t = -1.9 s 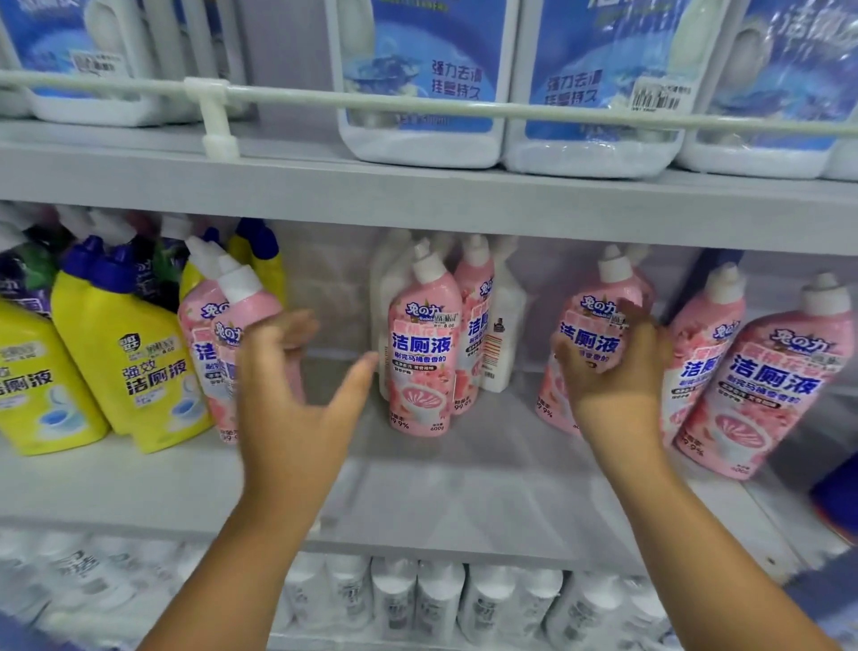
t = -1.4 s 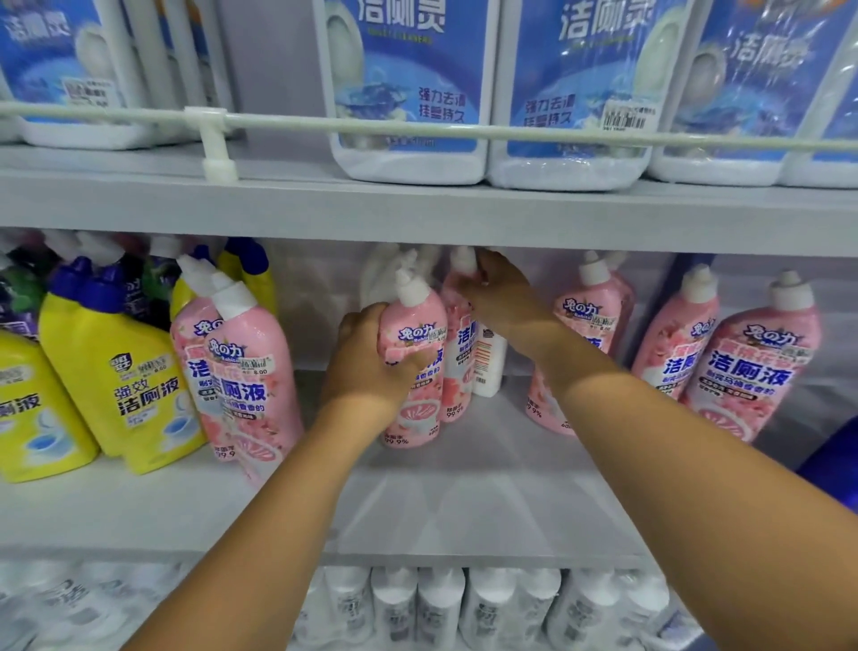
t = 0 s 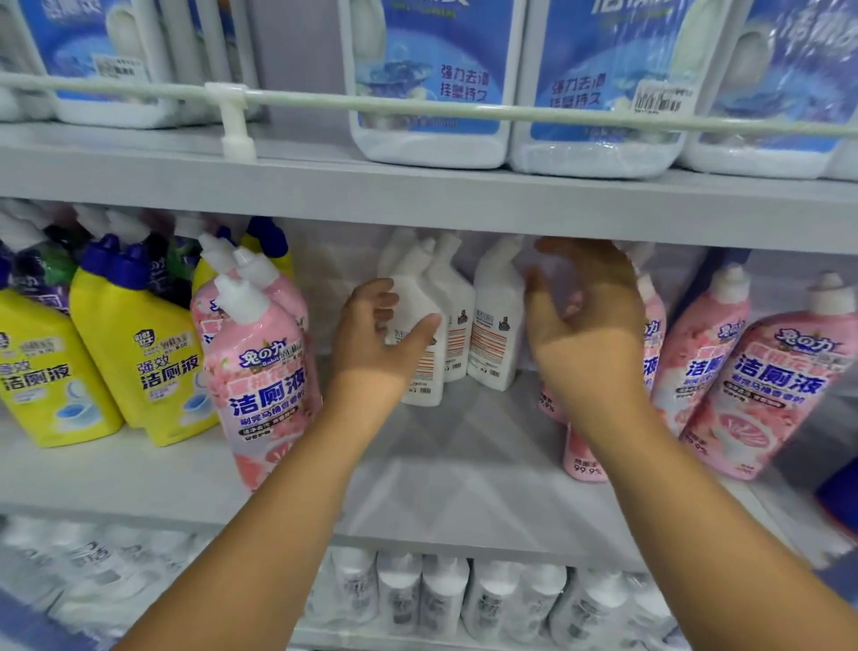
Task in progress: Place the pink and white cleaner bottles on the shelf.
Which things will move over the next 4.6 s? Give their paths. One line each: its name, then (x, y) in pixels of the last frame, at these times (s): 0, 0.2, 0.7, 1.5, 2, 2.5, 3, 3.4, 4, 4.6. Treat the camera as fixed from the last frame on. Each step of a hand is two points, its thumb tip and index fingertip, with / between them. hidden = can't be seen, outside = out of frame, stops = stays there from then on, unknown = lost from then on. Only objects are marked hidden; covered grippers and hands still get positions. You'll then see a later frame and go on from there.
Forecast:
white angled-neck cleaner bottle: (417, 329) (417, 329) (404, 332) (397, 370) (239, 451) hidden hidden outside outside outside
white angled-neck cleaner bottle: (454, 311) (454, 311) (448, 320) (480, 379) (445, 451) hidden hidden outside outside outside
left hand: (443, 318)/(400, 286) (429, 308)/(388, 281) (418, 331)/(394, 323) (414, 389)/(390, 367) (267, 488)/(258, 415) unknown
right hand: (535, 271)/(539, 248) (501, 307)/(503, 282) (437, 293)/(451, 267) (472, 395)/(503, 372) (461, 479)/(483, 395) unknown

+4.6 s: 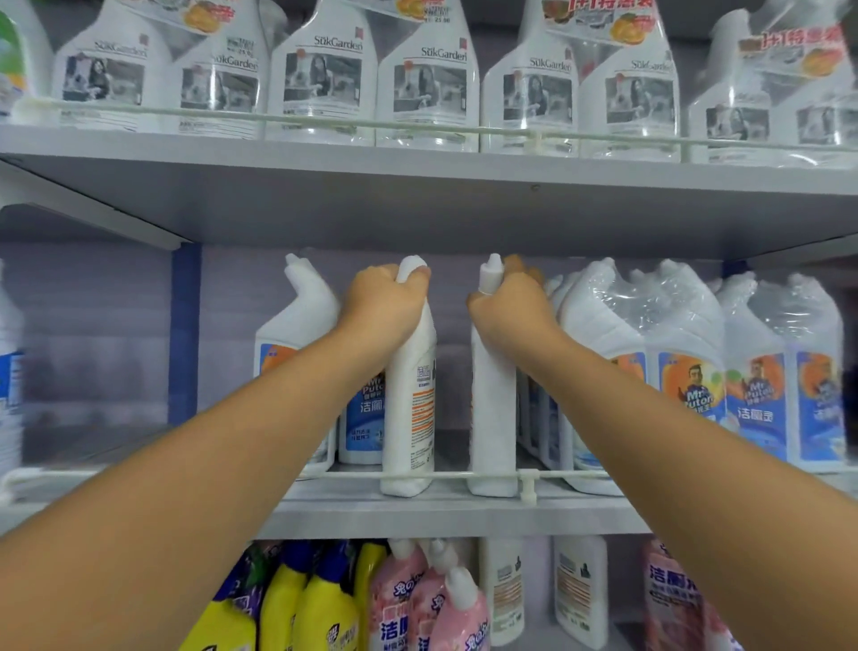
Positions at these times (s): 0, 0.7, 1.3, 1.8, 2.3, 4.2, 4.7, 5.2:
white angled-neck cleaner bottle: (409, 389) (387, 384) (381, 379) (350, 405) (378, 379) (400, 394) stops
white angled-neck cleaner bottle: (493, 389) (492, 387) (483, 385) (414, 381) (321, 321) (308, 406) stops
left hand: (422, 263)/(419, 297) (430, 286)/(387, 252) (387, 332)/(374, 256) (420, 348)/(408, 312) (316, 282)/(325, 236) unknown
right hand: (476, 293)/(492, 273) (483, 295)/(500, 275) (476, 299)/(486, 305) (398, 270)/(425, 300) (384, 320)/(413, 317) unknown

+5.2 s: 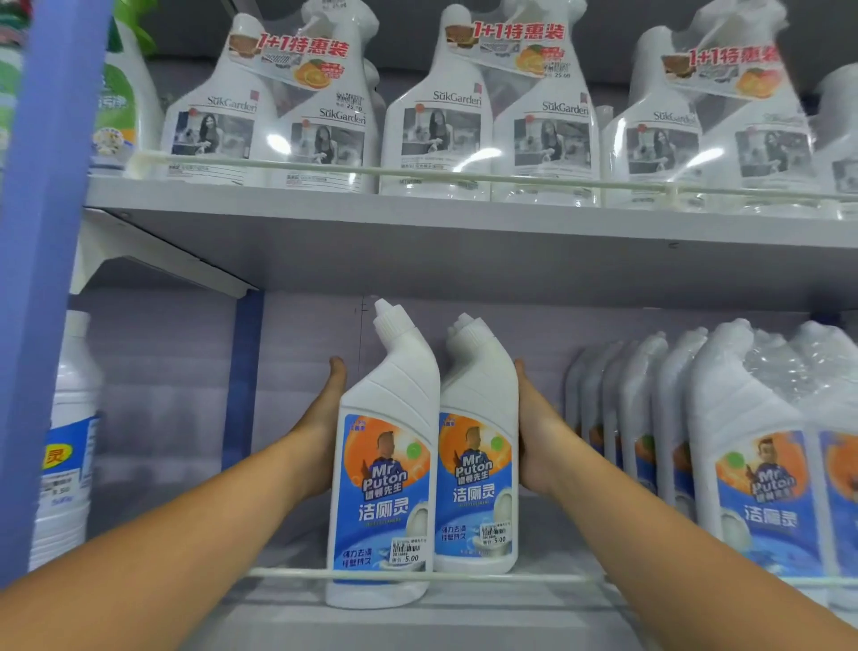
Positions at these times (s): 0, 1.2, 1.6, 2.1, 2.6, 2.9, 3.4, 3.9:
white angled-neck cleaner bottle: (385, 470) (386, 462) (385, 459) (386, 443) stops
left hand: (347, 356)/(404, 419) (381, 459)/(360, 451) (381, 461)/(357, 457) outside/(393, 546) outside outside outside outside
right hand: (516, 358)/(463, 398) (480, 456)/(479, 458) (479, 460)/(479, 461) (682, 625)/(658, 544) outside outside outside outside

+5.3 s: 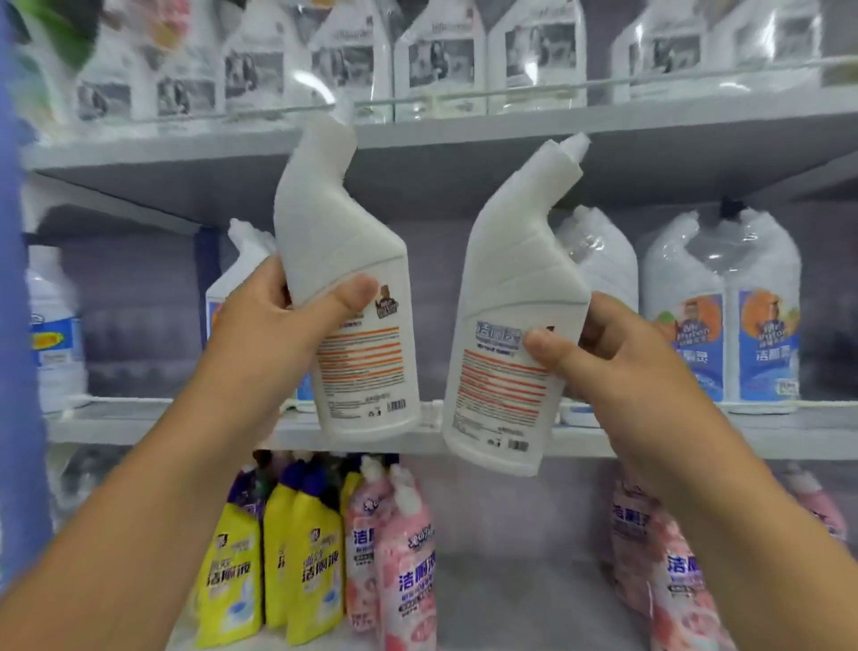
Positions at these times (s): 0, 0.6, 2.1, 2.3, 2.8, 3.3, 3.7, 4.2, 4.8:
white angled-neck cleaner bottle: (349, 289) (316, 283) (409, 332) (390, 332) (353, 326) (330, 330) (333, 333) (336, 335) (324, 335)
white angled-neck cleaner bottle: (516, 322) (415, 314) hidden hidden (431, 332) (434, 329) (427, 337) (434, 338) (421, 336)
left hand: (370, 277)/(350, 262) (329, 260)/(317, 253) (388, 273)/(384, 259) (410, 272)/(401, 253) (386, 272)/(367, 277) (356, 264)/(338, 280) (363, 254)/(338, 261) (373, 260)/(338, 247) (308, 231)/(284, 191)
right hand: (529, 339)/(526, 308) (409, 303)/(418, 298) (406, 262)/(419, 260) (398, 258)/(392, 254) (415, 232)/(429, 227) (400, 265)/(423, 286) (393, 268)/(410, 260) (421, 258)/(451, 232) (402, 263)/(434, 245)

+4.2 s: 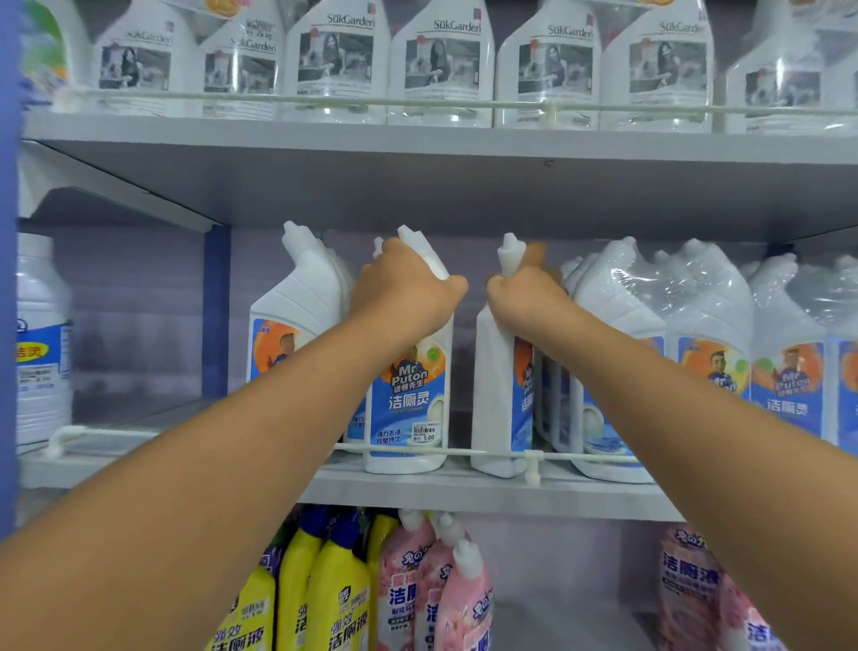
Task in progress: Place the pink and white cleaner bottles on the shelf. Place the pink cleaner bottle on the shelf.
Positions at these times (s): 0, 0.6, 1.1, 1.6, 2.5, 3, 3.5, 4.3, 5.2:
white angled-neck cleaner bottle: (288, 342) (288, 342) (268, 356) (260, 355) (286, 357) (284, 360) (289, 354) (291, 364) hidden
white angled-neck cleaner bottle: (409, 365) (396, 364) (392, 363) (376, 361) (378, 360) (378, 360) (378, 360) (378, 360) hidden
white angled-neck cleaner bottle: (503, 369) (492, 368) (486, 370) (486, 370) (469, 365) (463, 368) (463, 362) (470, 360) hidden
left hand: (452, 279)/(405, 260) (392, 240)/(360, 191) (310, 331)/(293, 301) (300, 327)/(288, 297) (292, 369)/(273, 371) (287, 376)/(272, 378) (287, 373)/(271, 367) outside/(472, 599) outside
right hand: (500, 280)/(528, 253) (482, 284)/(514, 267) (381, 322)/(422, 275) (371, 332)/(416, 311) (454, 397)/(455, 390) (447, 401)/(450, 394) (456, 401)/(460, 392) outside/(693, 621) outside

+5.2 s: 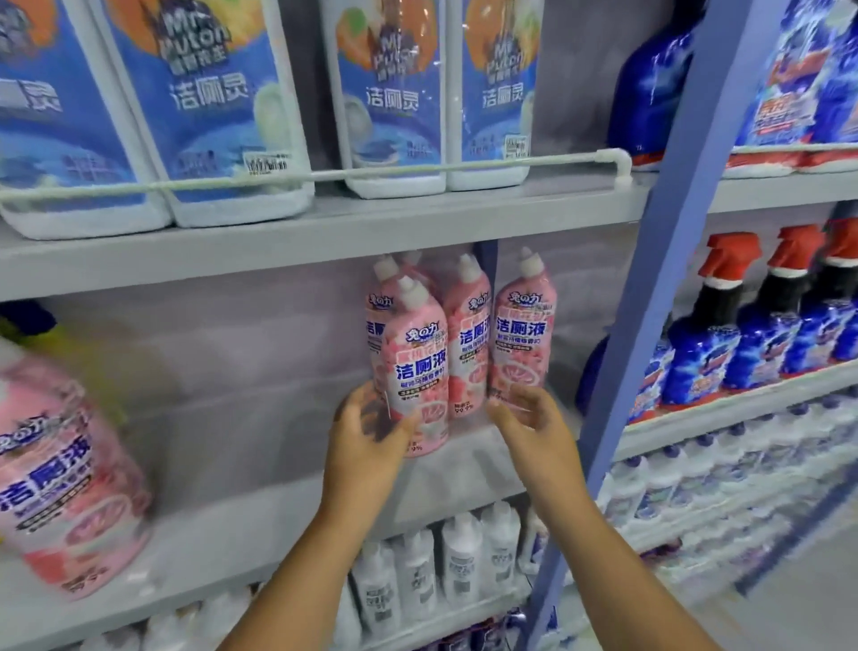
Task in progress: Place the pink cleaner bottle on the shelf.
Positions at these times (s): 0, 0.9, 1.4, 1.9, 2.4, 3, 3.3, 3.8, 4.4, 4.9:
pink cleaner bottle: (383, 329) (383, 329) (383, 329) (383, 329) (383, 329) (389, 336) (386, 332) (401, 317) (408, 311) (410, 309)
pink cleaner bottle: (417, 373) (275, 369) (244, 355) stops
pink cleaner bottle: (466, 338) (462, 336) (439, 352) (332, 372) (298, 378) stops
pink cleaner bottle: (418, 275) (418, 275) (418, 275) (418, 275) (440, 296) (447, 302) (452, 306) (454, 299) stops
left hand: (415, 422)/(391, 395) (287, 384)/(271, 368) (438, 379)/(412, 352) (345, 394)/(319, 359) (323, 394)/(290, 372) (419, 375)/(376, 343) (417, 372)/(375, 350) (417, 367)/(387, 339) (423, 356)/(391, 331) (411, 389)/(397, 376)
right hand: (488, 400)/(506, 384) (431, 380)/(465, 341) (419, 412)/(453, 373) (421, 333)/(443, 309) (432, 354)/(464, 342) (416, 359)/(455, 320) (425, 361)/(470, 327) (433, 338)/(471, 311) (438, 335)/(468, 306) (430, 367)/(451, 343)

